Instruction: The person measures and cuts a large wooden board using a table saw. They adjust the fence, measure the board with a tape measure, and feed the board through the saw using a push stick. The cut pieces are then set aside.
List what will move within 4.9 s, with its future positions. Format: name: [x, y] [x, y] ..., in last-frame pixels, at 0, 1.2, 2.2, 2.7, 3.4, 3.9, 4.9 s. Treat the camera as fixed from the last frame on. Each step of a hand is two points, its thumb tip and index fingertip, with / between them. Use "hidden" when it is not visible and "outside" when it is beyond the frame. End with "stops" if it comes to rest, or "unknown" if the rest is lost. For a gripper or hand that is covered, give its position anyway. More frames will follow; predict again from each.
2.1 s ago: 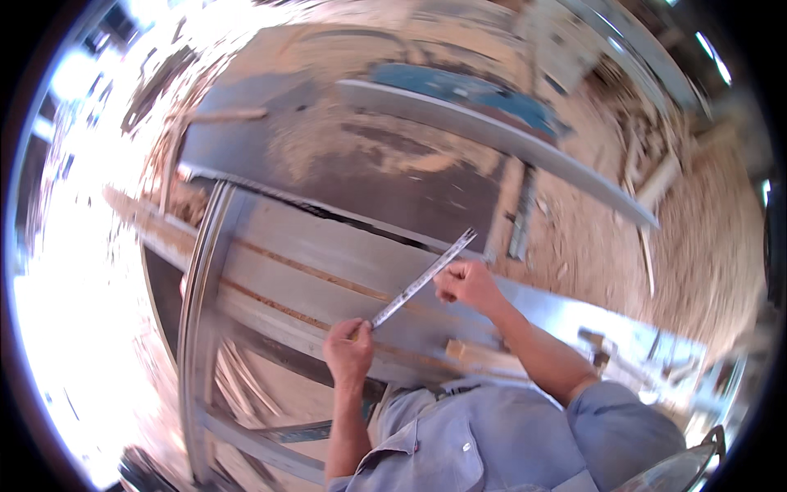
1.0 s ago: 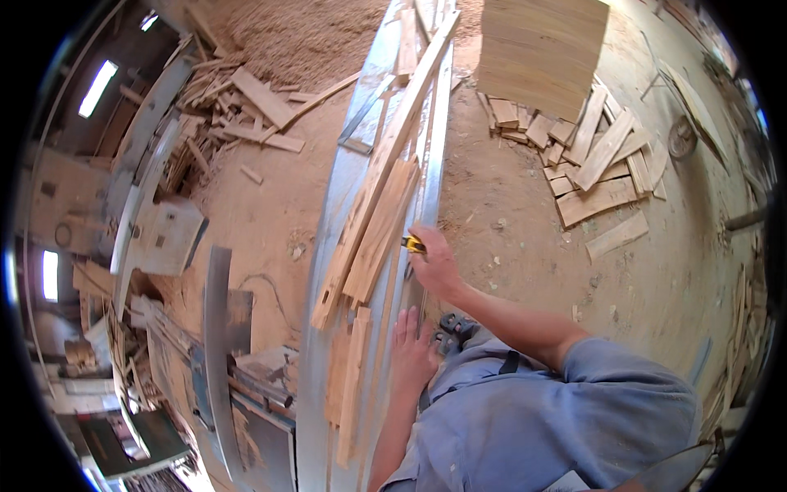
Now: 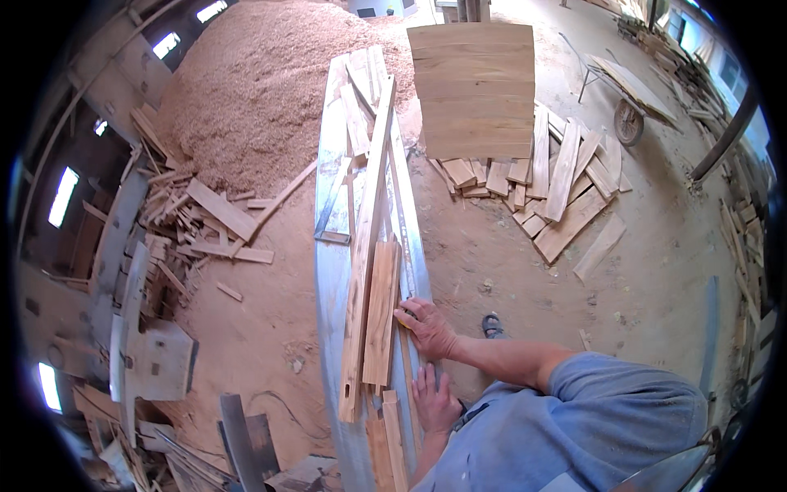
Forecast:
yellow tape measure: [405, 315] [389, 209] stops
long wooden beam with a mortise: [366, 234] [367, 197] [366, 170] [349, 202] hidden hidden hidden
pair of short wooden battens: [389, 445] [389, 445] [389, 445] [389, 445] [375, 415] [328, 286] hidden
left hand: [448, 390]/[445, 375] [346, 367]/[350, 371] [359, 207]/[350, 231] [367, 210]/[354, 222] [515, 338]/[514, 347] [489, 263]/[489, 273] [536, 225]/[536, 237]
right hand: [414, 331]/[399, 313] [386, 220]/[386, 199] [363, 129]/[365, 124] [354, 166]/[338, 166] [362, 344]/[331, 375] [332, 216]/[297, 243] [352, 190]/[349, 218]

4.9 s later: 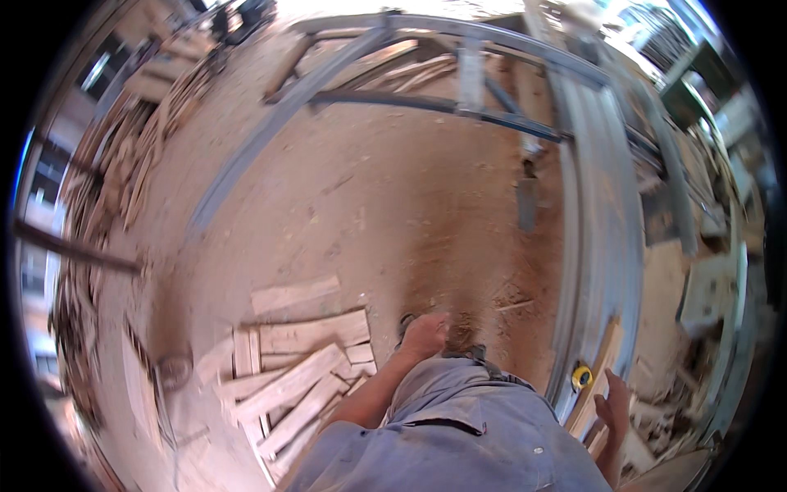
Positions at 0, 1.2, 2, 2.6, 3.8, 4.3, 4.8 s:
large glued wooden panel: outside outside outside [349, 491] [360, 433] [349, 407] [295, 364]
left hand: [446, 326]/[447, 316] [436, 396]/[430, 399] outside outside outside [266, 488]/outside [374, 464]/[359, 449]
right hand: [597, 399]/[608, 371] [456, 213]/[445, 213] [398, 309]/[392, 308] [412, 300]/[406, 298] outside [241, 472]/[247, 467] [192, 408]/[191, 402]

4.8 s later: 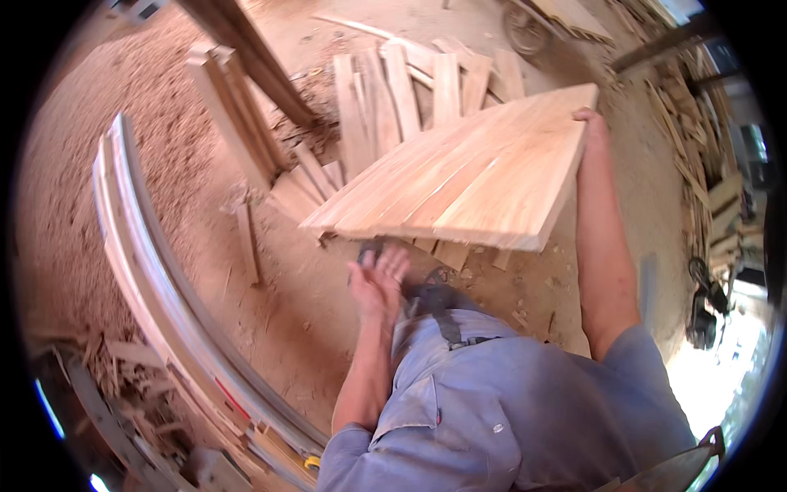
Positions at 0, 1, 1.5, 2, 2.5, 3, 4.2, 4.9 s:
yellow tape measure: [312, 464] [312, 464] [312, 464] [312, 464] [312, 464] [312, 464] [312, 464] [328, 459]
large glued wooden panel: [467, 178] [460, 217] [449, 211] [569, 286] [520, 476] [460, 471] [473, 468] [472, 462]
left hand: [356, 259]/[381, 247] [343, 223]/[355, 224] [337, 193]/[347, 200] [476, 194]/[478, 200] [576, 411]/[575, 404] [492, 447]/[492, 444] [476, 441]/[471, 442] [427, 460]/[421, 457]
right hand: [574, 114]/[571, 109] [570, 220]/[563, 220] [571, 216]/[565, 213] [641, 441]/[644, 426] outside outside [272, 441]/[263, 447] [328, 449]/[324, 464]

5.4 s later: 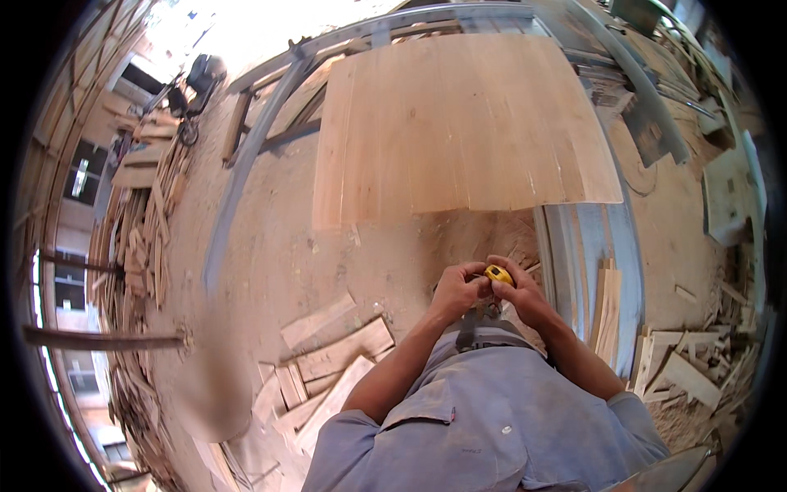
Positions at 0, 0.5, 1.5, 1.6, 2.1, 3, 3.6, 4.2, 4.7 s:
yellow tape measure: [497, 274] [470, 283] [526, 213] [531, 213] [623, 197] stops
left hand: [486, 278]/[491, 272] [447, 279]/[442, 259] [302, 217]/[293, 216] [302, 217]/[293, 216] [433, 209]/[424, 191] [459, 209]/[455, 188] unknown
right hand: [493, 289]/[489, 267] [469, 292]/[457, 274] [528, 208]/[525, 198] [538, 206]/[536, 196] [624, 203]/[620, 197] stops

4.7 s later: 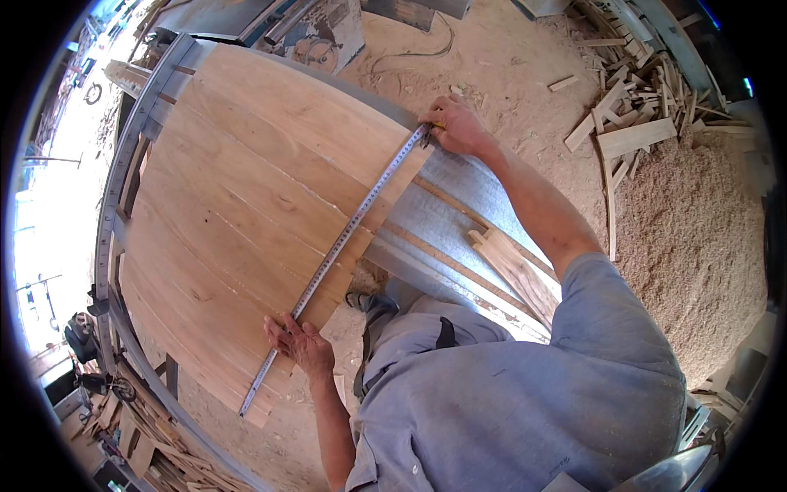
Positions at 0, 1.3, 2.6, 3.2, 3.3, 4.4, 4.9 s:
yellow tape measure: [434, 125] [386, 209] [322, 192] [267, 191] [263, 192] [261, 201] [286, 200]
large glued wooden panel: [253, 221] [246, 223] [154, 191] [188, 187] [188, 190] [164, 175] [165, 177]
long metal sliding saw table: [467, 237] [481, 218] [356, 156] [326, 144] [323, 147] [321, 146] [339, 148]
left hand: [305, 326]/[285, 312] [343, 290]/[337, 268] [248, 237]/[240, 215] [285, 211]/[285, 212] [281, 204]/[280, 205] [274, 187]/[274, 187] [269, 218]/[271, 216]
right hand: [436, 131]/[423, 121] [387, 209]/[380, 205] [330, 198]/[316, 172] [276, 201]/[264, 169] [270, 202]/[259, 170] [275, 214]/[258, 184] [299, 212]/[282, 184]

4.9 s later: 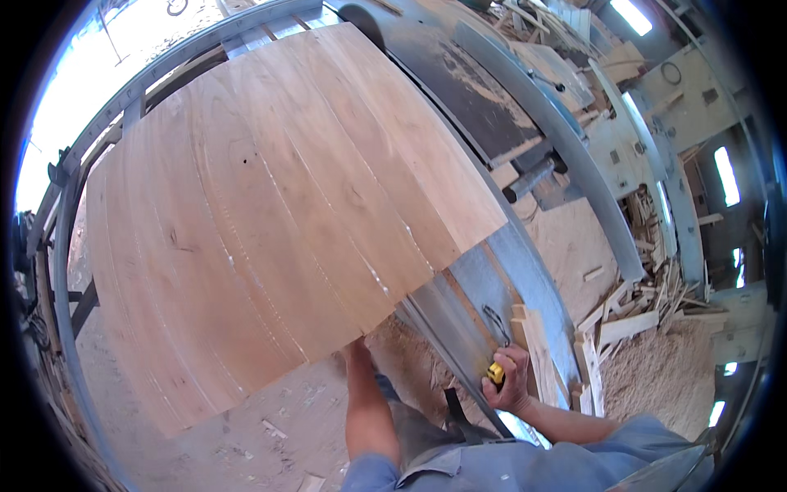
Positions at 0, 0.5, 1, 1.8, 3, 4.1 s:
yellow tape measure: [496, 373] [490, 373] [489, 373] [503, 345] stops
large glued wooden panel: [277, 215] [283, 207] [271, 200] [286, 198] [354, 129] [355, 127]
left hand: [352, 321]/[349, 316] [214, 416]/[221, 410] [148, 430]/[153, 411] [136, 401]/[144, 397] [182, 361]/[194, 361] [202, 337]/[212, 333]
right hand: [487, 380]/[498, 357] [481, 379]/[492, 357] [484, 380]/[492, 357] [401, 320]/[396, 311] [467, 217]/[459, 215] [496, 176]/[497, 172]

